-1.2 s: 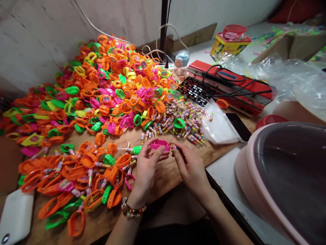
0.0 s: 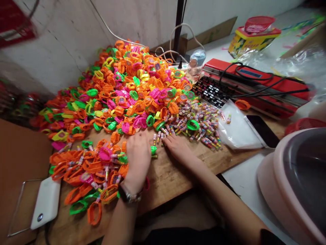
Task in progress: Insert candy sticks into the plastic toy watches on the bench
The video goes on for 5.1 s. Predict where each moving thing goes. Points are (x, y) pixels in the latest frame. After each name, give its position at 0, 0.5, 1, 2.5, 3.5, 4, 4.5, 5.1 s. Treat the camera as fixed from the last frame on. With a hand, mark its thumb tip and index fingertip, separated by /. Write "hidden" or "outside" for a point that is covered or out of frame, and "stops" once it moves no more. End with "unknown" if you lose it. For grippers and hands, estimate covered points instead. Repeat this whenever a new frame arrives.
green toy watch: (150, 120) (151, 117) (149, 134) (146, 151) (104, 156) stops
green toy watch: (160, 126) (160, 126) (160, 126) (160, 126) (160, 126) (161, 127) (162, 127) (162, 135)
wrapped candy stick: hidden hidden (163, 131) (158, 158) (118, 160) hidden hidden hidden
left hand: (146, 140)/(144, 133) (151, 121)/(149, 120) (153, 138)/(155, 138) (154, 153)/(146, 151) unknown
right hand: (168, 143)/(163, 142) (169, 139)/(162, 135) (165, 134)/(163, 131) (157, 156)/(160, 160) (157, 142)/(155, 139) (165, 134)/(163, 134) (175, 135)/(170, 133) (174, 132)/(173, 131)

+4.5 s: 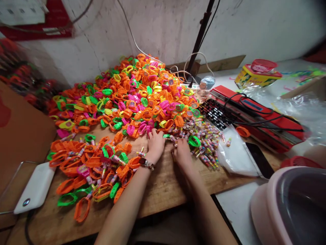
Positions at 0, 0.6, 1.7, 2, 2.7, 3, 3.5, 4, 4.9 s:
green toy watch: (166, 136) (167, 143) (169, 146) (172, 155) (157, 150) (151, 148) (142, 145) stops
pink toy watch: hidden hidden hidden hidden (150, 131) (151, 126) (167, 151) (163, 152) hidden
wrapped candy stick: (174, 140) (181, 138) (178, 150) (182, 152) hidden hidden hidden hidden hidden
left hand: (165, 139)/(165, 137) (172, 147)/(174, 149) (172, 153)/(172, 154) (171, 163)/(174, 161) (139, 138)/(134, 136) (153, 128)/(151, 131) (169, 157)/(173, 157) (168, 159)/(170, 162) (144, 131)/(140, 130)
right hand: (177, 146)/(173, 143) (180, 143)/(178, 142) (179, 151)/(180, 164) (179, 162)/(177, 177) (175, 157)/(172, 155) (170, 160)/(168, 162) (178, 154)/(173, 148) (174, 162)/(170, 150) (152, 145)/(153, 142)

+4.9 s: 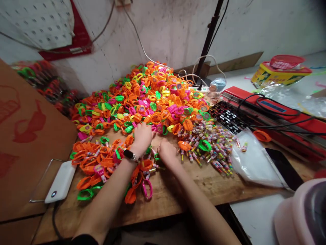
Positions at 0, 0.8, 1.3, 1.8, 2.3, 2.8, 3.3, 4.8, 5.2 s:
pink toy watch: (152, 129) (173, 144) (178, 154) hidden hidden hidden hidden (134, 160) (134, 160)
orange toy watch: (184, 146) (184, 146) (184, 146) (184, 146) (184, 146) (184, 146) (184, 146) (176, 157) (167, 161)
wrapped candy stick: hidden (182, 148) (186, 155) (187, 164) hidden hidden hidden hidden hidden
left hand: (153, 133)/(150, 132) (172, 151)/(170, 141) (177, 157)/(180, 140) (178, 162)/(194, 140) (178, 162)/(192, 146) (166, 173)/(177, 160) unknown
right hand: (161, 147)/(161, 144) (183, 151)/(180, 145) (188, 159)/(187, 154) (183, 166)/(181, 160) (179, 163)/(181, 166) (169, 173)/(163, 177) (171, 162)/(166, 156) (184, 165)/(186, 153) (175, 164)/(178, 159)

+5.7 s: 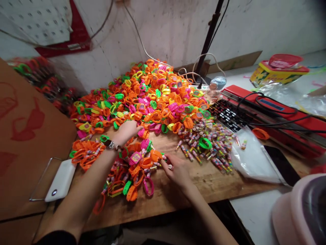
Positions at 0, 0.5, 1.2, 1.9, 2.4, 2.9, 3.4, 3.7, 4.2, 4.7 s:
orange toy watch: (155, 156) (164, 147) (152, 153) hidden hidden hidden hidden hidden hidden hidden
pink toy watch: hidden (140, 127) (147, 141) (161, 152) (158, 156) (154, 166) (149, 161) (148, 157) stops
orange toy watch: hidden hidden hidden hidden hidden hidden hidden (130, 130) (172, 173) (158, 161)
left hand: (144, 127)/(138, 131) (141, 131)/(138, 133) (152, 142)/(149, 133) (167, 158)/(167, 143) (165, 162)/(165, 148) (162, 170)/(161, 160) (134, 141)/(133, 143) (135, 130)/(134, 131) (175, 176)/(169, 164) (163, 165)/(162, 151)
right hand: (163, 158)/(161, 159) (166, 154)/(164, 155) (174, 159)/(171, 146) (172, 157)/(167, 146) (169, 163)/(167, 147) (163, 166)/(162, 165) (156, 167)/(155, 159) (169, 158)/(167, 146) (179, 147)/(179, 147) (175, 156)/(168, 150)

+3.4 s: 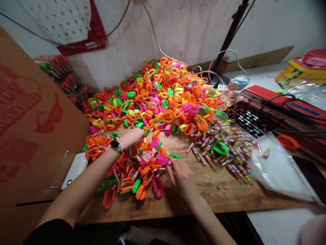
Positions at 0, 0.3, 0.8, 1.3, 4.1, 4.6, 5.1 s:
orange toy watch: hidden (141, 127) (185, 175) (171, 161) hidden (132, 127) hidden
left hand: (144, 138)/(143, 140) (147, 127)/(146, 128) (189, 179)/(181, 165) (177, 166)/(175, 151) unknown
right hand: (167, 166)/(166, 159) (181, 159)/(179, 146) (191, 148)/(190, 147) (190, 158)/(183, 151) unknown

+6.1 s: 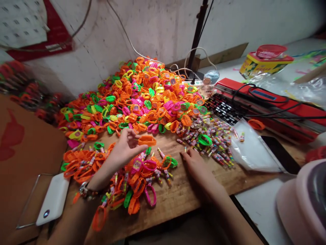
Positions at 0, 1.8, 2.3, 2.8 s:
orange toy watch: (147, 141) (183, 150) (167, 151) (147, 182)
left hand: (148, 145)/(138, 138) (123, 165)/(115, 152) (151, 151)/(150, 140) (148, 154)/(150, 150)
right hand: (186, 157)/(180, 156) (179, 160)/(178, 162) (168, 165)/(165, 159) (155, 179)/(160, 157)

